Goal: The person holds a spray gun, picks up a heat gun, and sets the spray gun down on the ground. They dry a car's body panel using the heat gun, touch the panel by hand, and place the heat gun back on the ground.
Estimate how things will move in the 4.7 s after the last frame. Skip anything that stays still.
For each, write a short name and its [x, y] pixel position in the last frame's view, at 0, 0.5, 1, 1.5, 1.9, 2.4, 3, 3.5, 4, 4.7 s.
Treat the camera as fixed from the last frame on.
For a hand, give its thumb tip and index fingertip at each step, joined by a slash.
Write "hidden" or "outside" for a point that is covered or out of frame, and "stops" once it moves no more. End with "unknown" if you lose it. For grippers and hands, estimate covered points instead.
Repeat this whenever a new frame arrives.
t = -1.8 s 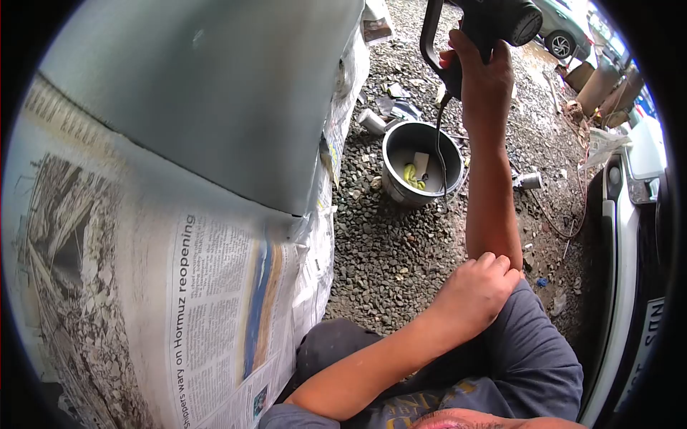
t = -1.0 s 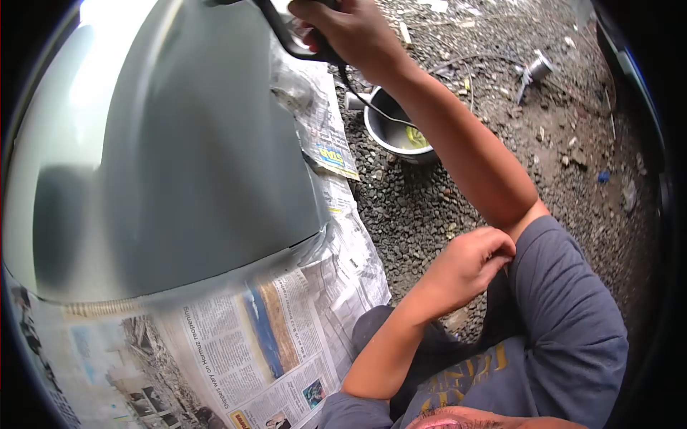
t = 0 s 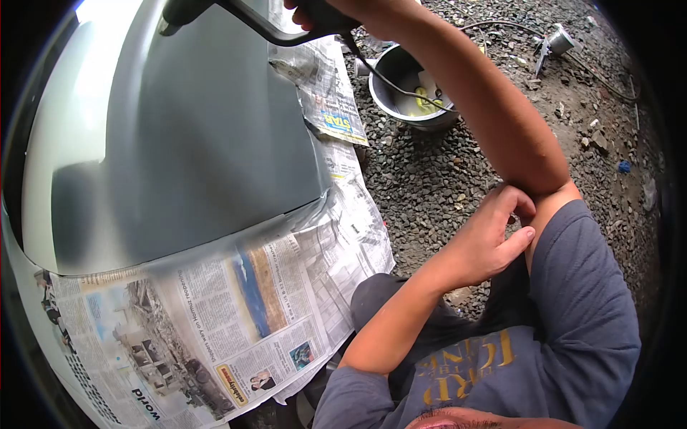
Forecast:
black heat gun: [252, 6] [253, 17] outside hidden hidden hidden hidden hidden hidden hidden
left hand: [532, 231]/[528, 209] [521, 234]/[533, 218] [578, 281]/[580, 252] unknown

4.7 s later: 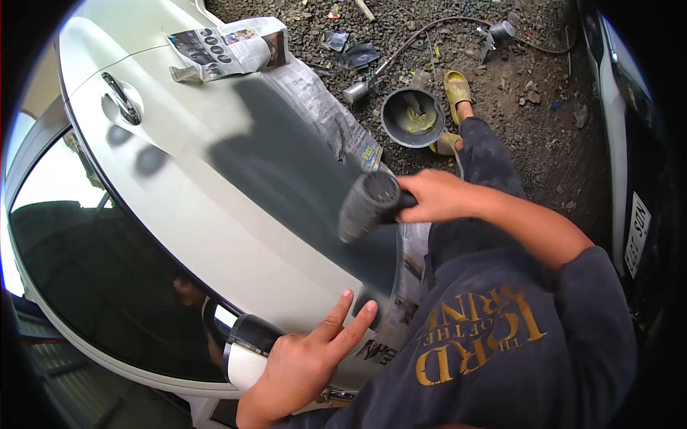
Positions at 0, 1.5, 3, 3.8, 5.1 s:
black heat gun: [372, 204] [324, 145] [318, 151] [380, 198] [339, 149]
left hand: [331, 343]/[367, 307] [352, 348]/[367, 300] unknown
right hand: [401, 219]/[396, 197] [353, 181]/[349, 155] [347, 181]/[349, 159] [403, 219]/[404, 202] [356, 177]/[359, 164]

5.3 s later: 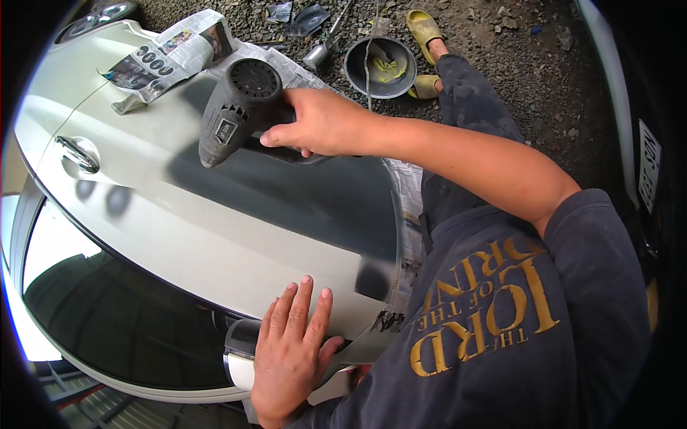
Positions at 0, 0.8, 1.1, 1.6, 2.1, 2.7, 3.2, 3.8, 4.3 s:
black heat gun: [243, 109] [284, 130] [281, 128] [313, 182] [263, 148] [287, 174] [303, 173] [243, 160] [335, 200]
left hand: [336, 342]/[328, 291] [335, 342]/[325, 290] [330, 338]/[315, 290] [332, 342]/[315, 294] [339, 343]/[321, 292] [352, 359]/[341, 329] [353, 368]/[344, 344] [348, 370]/[341, 347] [311, 346]/[289, 321]
right hand: [267, 140]/[277, 125] [319, 162]/[319, 133] [316, 164]/[314, 133] [347, 204]/[344, 175] [300, 182]/[299, 152] [322, 196]/[324, 168] [334, 195]/[327, 166] [282, 180]/[276, 156] [366, 213]/[353, 187]

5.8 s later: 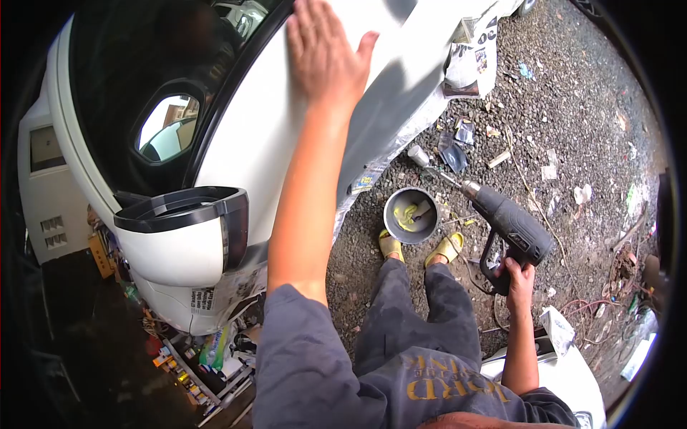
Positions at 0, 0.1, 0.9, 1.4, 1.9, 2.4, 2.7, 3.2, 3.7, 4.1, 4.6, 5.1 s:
black heat gun: [511, 226] [511, 226] [512, 223] [518, 221] [526, 217] [411, 256] [430, 231] [389, 274] [564, 346] [616, 355] [597, 309] [537, 345]
left hand: [375, 34]/[319, 0] [344, 68]/[287, 38] [290, 84]/[226, 87] outside [284, 182]/[239, 182] [368, 316]/[380, 322] [346, 299]/[358, 304] [319, 262]/[325, 266] [341, 261]/[343, 262] [359, 265]/[353, 261] [478, 264]/[469, 262] [417, 278]/[412, 267]
right hand: [508, 259]/[508, 255] [506, 259]/[507, 255] [507, 254]/[507, 248] [515, 253]/[515, 247] [521, 250]/[521, 241] [429, 298]/[431, 255] [427, 280]/[431, 256] [377, 305]/[382, 294] [536, 371]/[537, 353] [606, 371]/[607, 355] [599, 305]/[592, 302] [531, 346]/[528, 339]

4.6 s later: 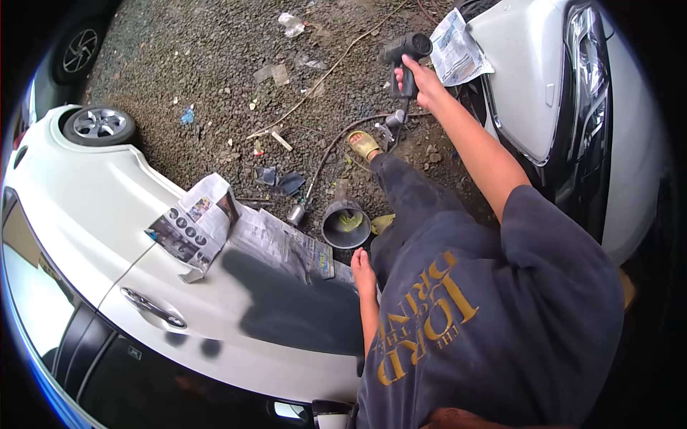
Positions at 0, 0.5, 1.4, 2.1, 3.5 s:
black heat gun: [408, 54] [457, 137] [467, 164] [453, 143] [496, 202]
left hand: [361, 251]/[362, 248] [381, 273]/[375, 271] [437, 269]/[414, 262] [435, 260]/[420, 255] [456, 311]/[451, 312]
right hand: [401, 56]/[398, 64] [457, 146]/[450, 147] [458, 173]/[471, 166] [446, 166]/[448, 155] [510, 229]/[507, 222]

